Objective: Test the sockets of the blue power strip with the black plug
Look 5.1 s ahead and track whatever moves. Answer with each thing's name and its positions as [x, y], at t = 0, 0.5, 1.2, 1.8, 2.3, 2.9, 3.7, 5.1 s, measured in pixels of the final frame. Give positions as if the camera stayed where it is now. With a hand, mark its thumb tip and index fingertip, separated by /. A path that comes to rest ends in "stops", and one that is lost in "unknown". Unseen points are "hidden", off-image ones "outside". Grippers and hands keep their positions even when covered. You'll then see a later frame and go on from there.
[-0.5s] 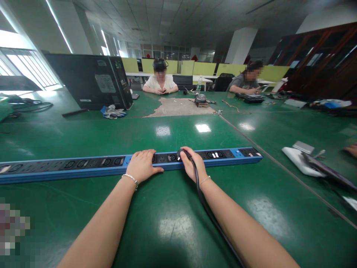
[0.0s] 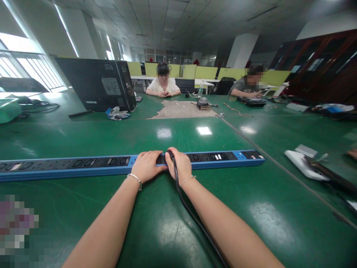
black plug with cable: [170, 154] [165, 156] [167, 158] [167, 158] [139, 144] [131, 155] [130, 155] [133, 159]
left hand: [166, 166]/[163, 153] [162, 158]/[166, 149] [167, 160]/[168, 153] [168, 160]/[168, 153] [144, 148]/[143, 141] [134, 158]/[135, 151] [133, 158]/[133, 151] [138, 160]/[136, 154]
right hand: [167, 153]/[167, 151] [163, 156]/[165, 153] [176, 171]/[171, 157] [177, 170]/[171, 158] stops

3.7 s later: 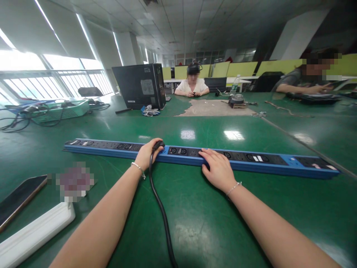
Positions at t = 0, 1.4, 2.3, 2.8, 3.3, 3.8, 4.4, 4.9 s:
black plug with cable: [160, 144] [162, 149] [132, 143] [132, 145] [134, 146] [133, 146] [130, 142] [159, 147]
left hand: [163, 147]/[162, 142] [166, 150]/[165, 145] [134, 143]/[134, 139] [136, 146]/[137, 141] [137, 147]/[138, 142] [137, 148]/[137, 142] [131, 143]/[129, 137] [161, 149]/[162, 142]

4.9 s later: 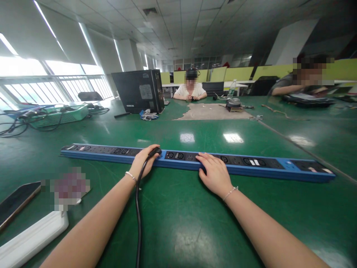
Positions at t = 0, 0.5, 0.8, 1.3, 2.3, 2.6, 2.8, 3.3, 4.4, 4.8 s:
black plug with cable: [156, 151] [159, 153] [159, 154] [159, 154] [179, 151] [188, 152] [187, 152] [189, 155] [188, 157] [197, 142]
left hand: [158, 153]/[159, 147] [161, 155]/[162, 149] [161, 156]/[162, 149] [161, 156]/[162, 149] [183, 154]/[183, 146] [190, 155]/[190, 148] [191, 154]/[190, 148] [194, 157]/[193, 152] [186, 162]/[187, 151] [190, 163]/[188, 151]
right hand: [202, 168]/[196, 157] [202, 168]/[196, 158] [203, 168]/[197, 157] [205, 167]/[199, 157] [205, 167]/[199, 157] [204, 167]/[199, 155] [204, 167]/[200, 155] [204, 167]/[199, 155] [190, 158]/[186, 151] [195, 146]/[193, 139]

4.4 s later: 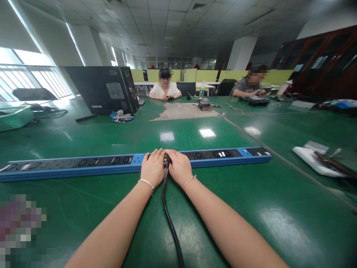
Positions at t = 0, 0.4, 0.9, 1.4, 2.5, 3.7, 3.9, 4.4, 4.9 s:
black plug with cable: [167, 158] [173, 143] [214, 151] [211, 154] [243, 148] [239, 149] [239, 149] [239, 151] hidden
left hand: [165, 163]/[166, 152] [169, 163]/[166, 151] [174, 166]/[166, 151] stops
right hand: [169, 159]/[164, 152] [172, 147]/[170, 139] [213, 152]/[212, 146] [209, 156]/[205, 149] [244, 148]/[239, 145] [240, 148]/[236, 148] [238, 149]/[235, 148] [237, 151]/[234, 147] unknown

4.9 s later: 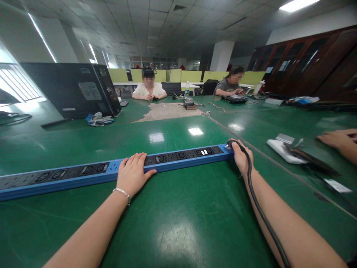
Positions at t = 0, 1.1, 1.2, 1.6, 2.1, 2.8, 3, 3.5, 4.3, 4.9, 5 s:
black plug with cable: hidden [227, 144] [223, 144] [220, 145] [221, 147] [221, 147] [230, 142] [196, 150] stops

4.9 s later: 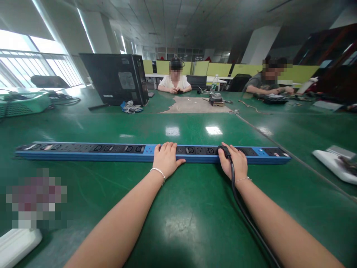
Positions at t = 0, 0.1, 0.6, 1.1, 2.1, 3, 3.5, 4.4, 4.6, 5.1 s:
black plug with cable: [224, 150] [226, 150] [226, 150] [227, 150] [225, 149] [197, 145] [182, 146] [184, 152] stops
left hand: [185, 159]/[178, 144] [185, 160]/[178, 144] [187, 162]/[178, 144] [187, 161]/[179, 145] [186, 161]/[178, 145] [184, 159]/[177, 143] [176, 152]/[179, 141] [181, 151]/[186, 146] [183, 151]/[185, 146] [187, 151]/[184, 148]
right hand: [221, 151]/[222, 144] [221, 150]/[222, 144] [222, 150]/[224, 145] [222, 151]/[224, 144] [225, 148]/[224, 144] [197, 143]/[194, 142] [178, 145]/[179, 143] [189, 163]/[184, 147] [189, 161]/[184, 147] [189, 160]/[185, 148]

